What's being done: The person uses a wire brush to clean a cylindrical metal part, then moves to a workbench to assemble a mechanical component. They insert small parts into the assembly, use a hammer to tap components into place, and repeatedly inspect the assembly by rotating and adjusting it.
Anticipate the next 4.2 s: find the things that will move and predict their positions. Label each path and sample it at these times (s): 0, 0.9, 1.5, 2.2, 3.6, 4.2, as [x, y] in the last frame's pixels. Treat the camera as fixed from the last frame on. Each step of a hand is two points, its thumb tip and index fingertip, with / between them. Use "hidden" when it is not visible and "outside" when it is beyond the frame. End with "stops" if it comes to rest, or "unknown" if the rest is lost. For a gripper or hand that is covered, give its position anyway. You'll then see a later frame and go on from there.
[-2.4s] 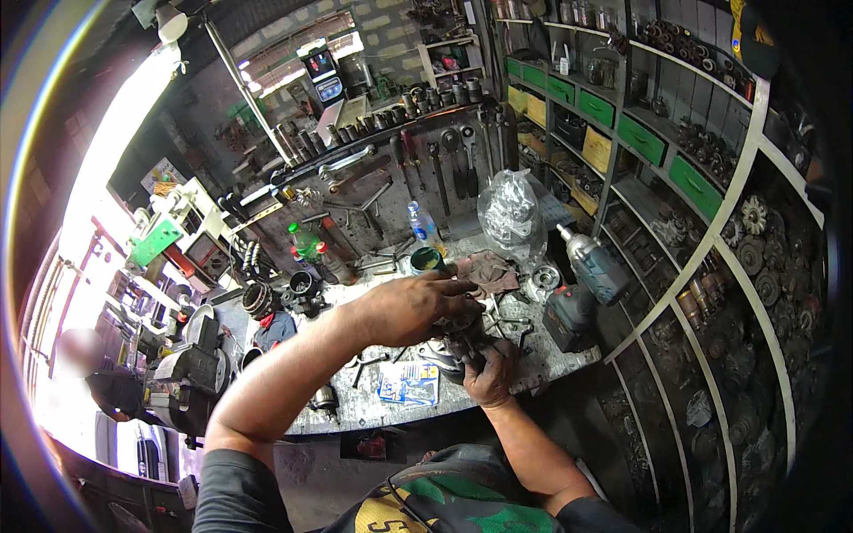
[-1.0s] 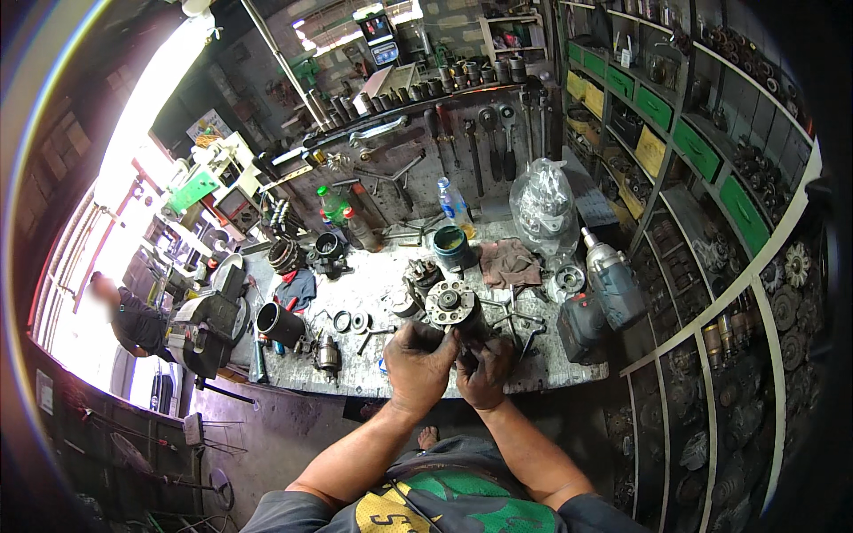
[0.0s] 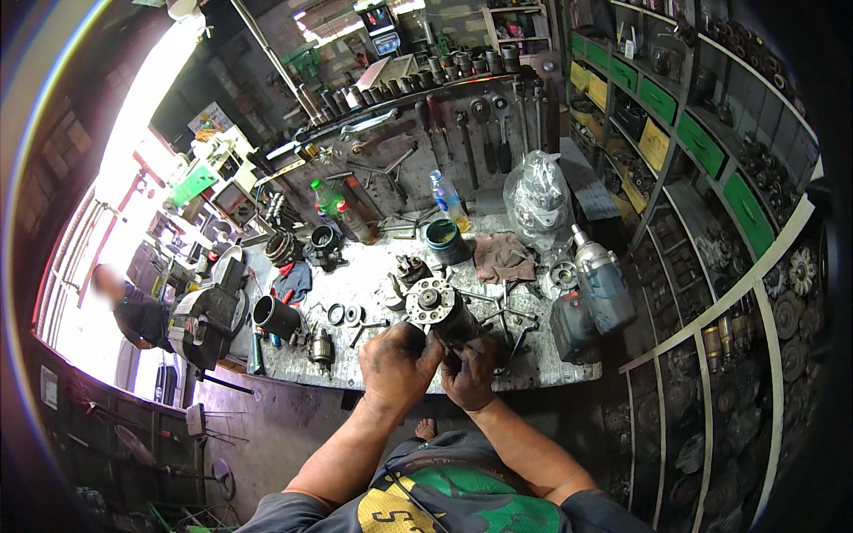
starter motor assembly: [445, 324] [453, 329] [459, 323] [460, 326] [466, 327] [455, 310]
red-handled screwdriver: [453, 354] [449, 349] [470, 352] [494, 333] [518, 363] [508, 296]
left hand: [435, 336]/[417, 351] [439, 336]/[458, 295] [438, 330]/[453, 274] [439, 339]/[429, 271] [407, 307]/[401, 279] [432, 356]/[423, 323]
right hand: [442, 354]/[450, 341] [440, 352]/[449, 337] [464, 358]/[476, 342] [476, 334]/[491, 309] [484, 349]/[504, 348] [483, 303]/[495, 299]

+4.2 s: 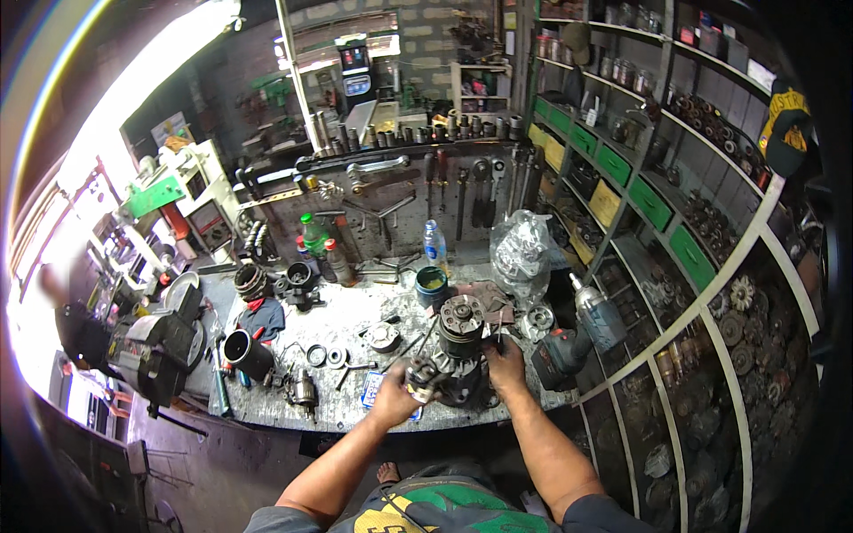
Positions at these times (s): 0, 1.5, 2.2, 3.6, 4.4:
starter motor assembly: [457, 349] [439, 362] [443, 352] [444, 344] [446, 345]
red-handled screwdriver: [500, 336] [456, 384] [446, 367] [432, 368] [422, 367]
left hand: [437, 392]/[423, 362] [425, 330]/[472, 311] [423, 329]/[463, 321] [432, 350]/[426, 346] [434, 345]/[416, 340]
right hand: [479, 342]/[486, 340] [452, 408]/[466, 384] [433, 385]/[451, 365] [426, 372]/[433, 360] [414, 371]/[418, 370]

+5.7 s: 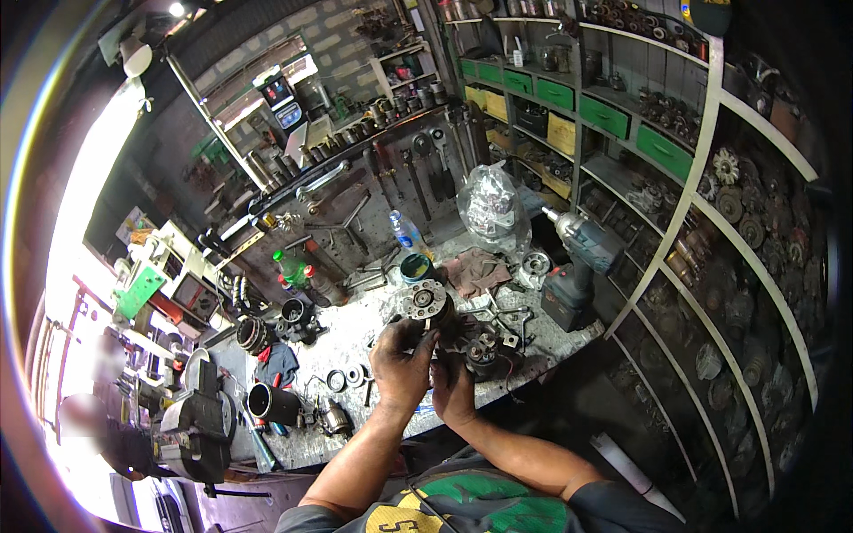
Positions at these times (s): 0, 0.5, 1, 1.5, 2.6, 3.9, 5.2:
red-handled screwdriver: [437, 354] [432, 358] hidden hidden [446, 362] [517, 378] [459, 280]
left hand: [432, 336]/[417, 331] [430, 332]/[420, 339] [428, 332]/[419, 337] [428, 332]/[419, 337] [438, 337]/[449, 299] [449, 339]/[406, 268] [459, 335]/[409, 276]
right hand: [433, 363]/[436, 350] [429, 364]/[428, 364] [426, 371]/[423, 372] [417, 375]/[417, 370] [437, 365]/[439, 356] [505, 386]/[509, 365] [451, 314]/[435, 271]

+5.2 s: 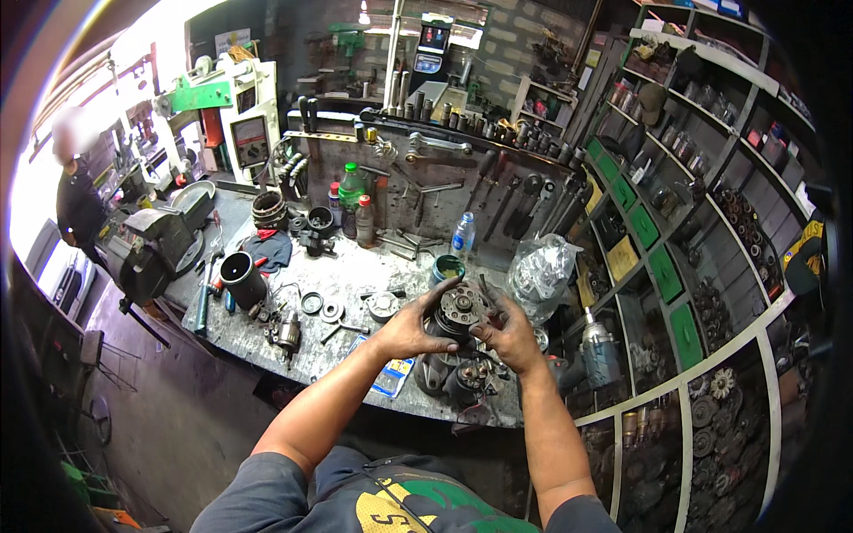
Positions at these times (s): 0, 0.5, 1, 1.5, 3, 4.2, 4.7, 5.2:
starter motor assembly: [454, 333] [461, 325] [462, 327] [468, 359] [455, 329] [466, 337] stops
round silver end cap: [384, 306] [384, 306] [384, 306] [384, 306] [384, 306] [384, 280] [458, 308] [451, 309]
red-handled screwdriver: [490, 309] [490, 334] [488, 337] hidden hidden [467, 327] stops
left hand: [460, 350]/[456, 275] [464, 357]/[461, 290] [464, 359]/[457, 292] [416, 370]/[404, 330] [450, 348]/[450, 294] [389, 294]/[377, 258] [457, 338]/[454, 269] [452, 343]/[459, 279]
right hand: [467, 330]/[477, 287] [460, 341]/[476, 298] [458, 344]/[475, 303] [486, 350]/[492, 345] [505, 336]/[512, 318] [509, 382]/[525, 351] [513, 390]/[524, 362] [500, 391]/[511, 371]

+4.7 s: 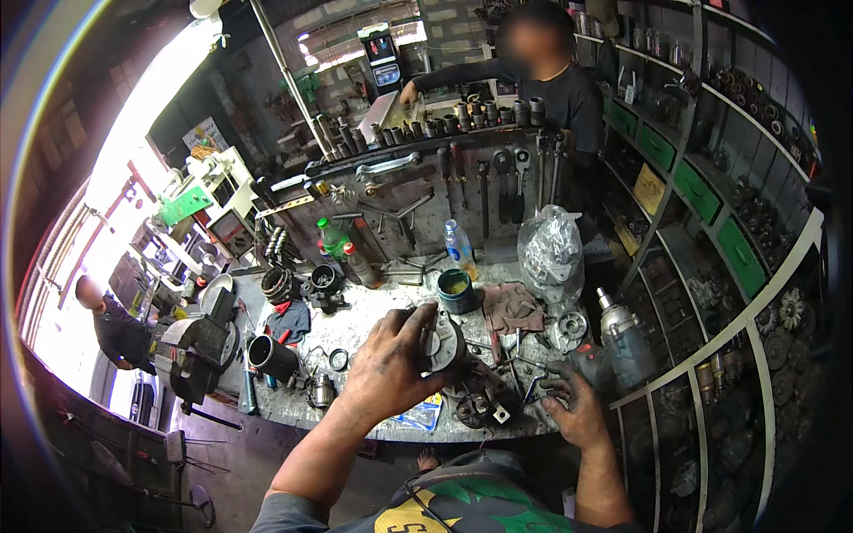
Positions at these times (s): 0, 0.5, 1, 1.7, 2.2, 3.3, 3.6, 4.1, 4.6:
round silver end cap: [437, 345] [436, 345] [391, 321] [447, 359] [458, 353] [468, 353] [490, 306] [466, 359] [459, 366]
left hand: [447, 375]/[422, 305] [448, 378]/[436, 310] [401, 358]/[381, 289] [434, 389]/[439, 329] [455, 388]/[449, 314] [469, 391]/[449, 326] [469, 394]/[451, 329] stops
right hand: [540, 403]/[549, 367] [529, 405]/[540, 378] [512, 390]/[522, 361] [494, 389]/[507, 344] [459, 384]/[454, 320] [455, 384]/[453, 317] [457, 346]/[497, 276] [457, 386]/[451, 319] [441, 387]/[438, 319]

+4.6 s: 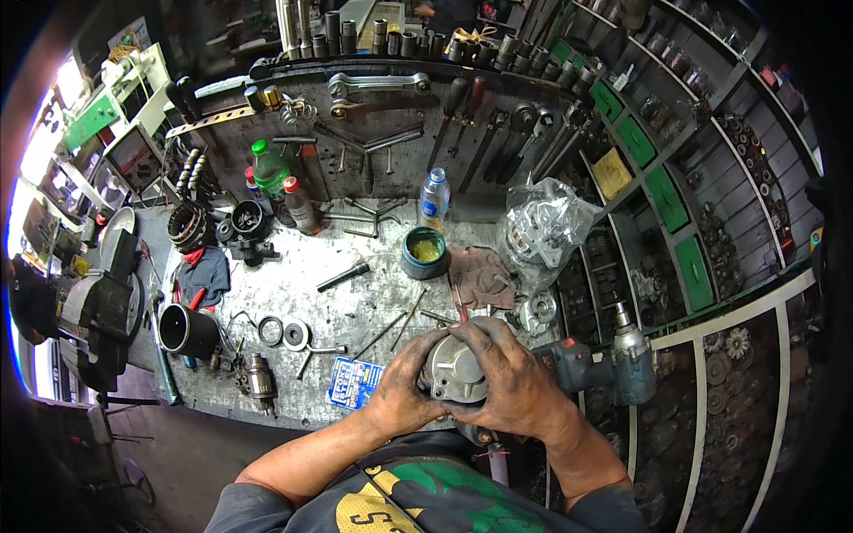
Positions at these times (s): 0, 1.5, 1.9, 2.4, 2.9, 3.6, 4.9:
starter motor assembly: [456, 386] [441, 372] [451, 379] [454, 373] stops
round silver end cap: [456, 369] [396, 339] [446, 342] [485, 342] [463, 361] stops
left hand: [459, 404]/[444, 330] [416, 385]/[390, 335] [363, 393]/[350, 366] [353, 321]/[353, 313] [404, 463]/[403, 426] [360, 409]/[345, 382] [331, 379]/[328, 371]
right hand: [448, 405]/[454, 326] [482, 454]/[485, 423] [499, 445]/[501, 418] [521, 434]/[525, 413] [449, 486]/[441, 469] [468, 377]/[451, 364] [464, 390]/[465, 368]

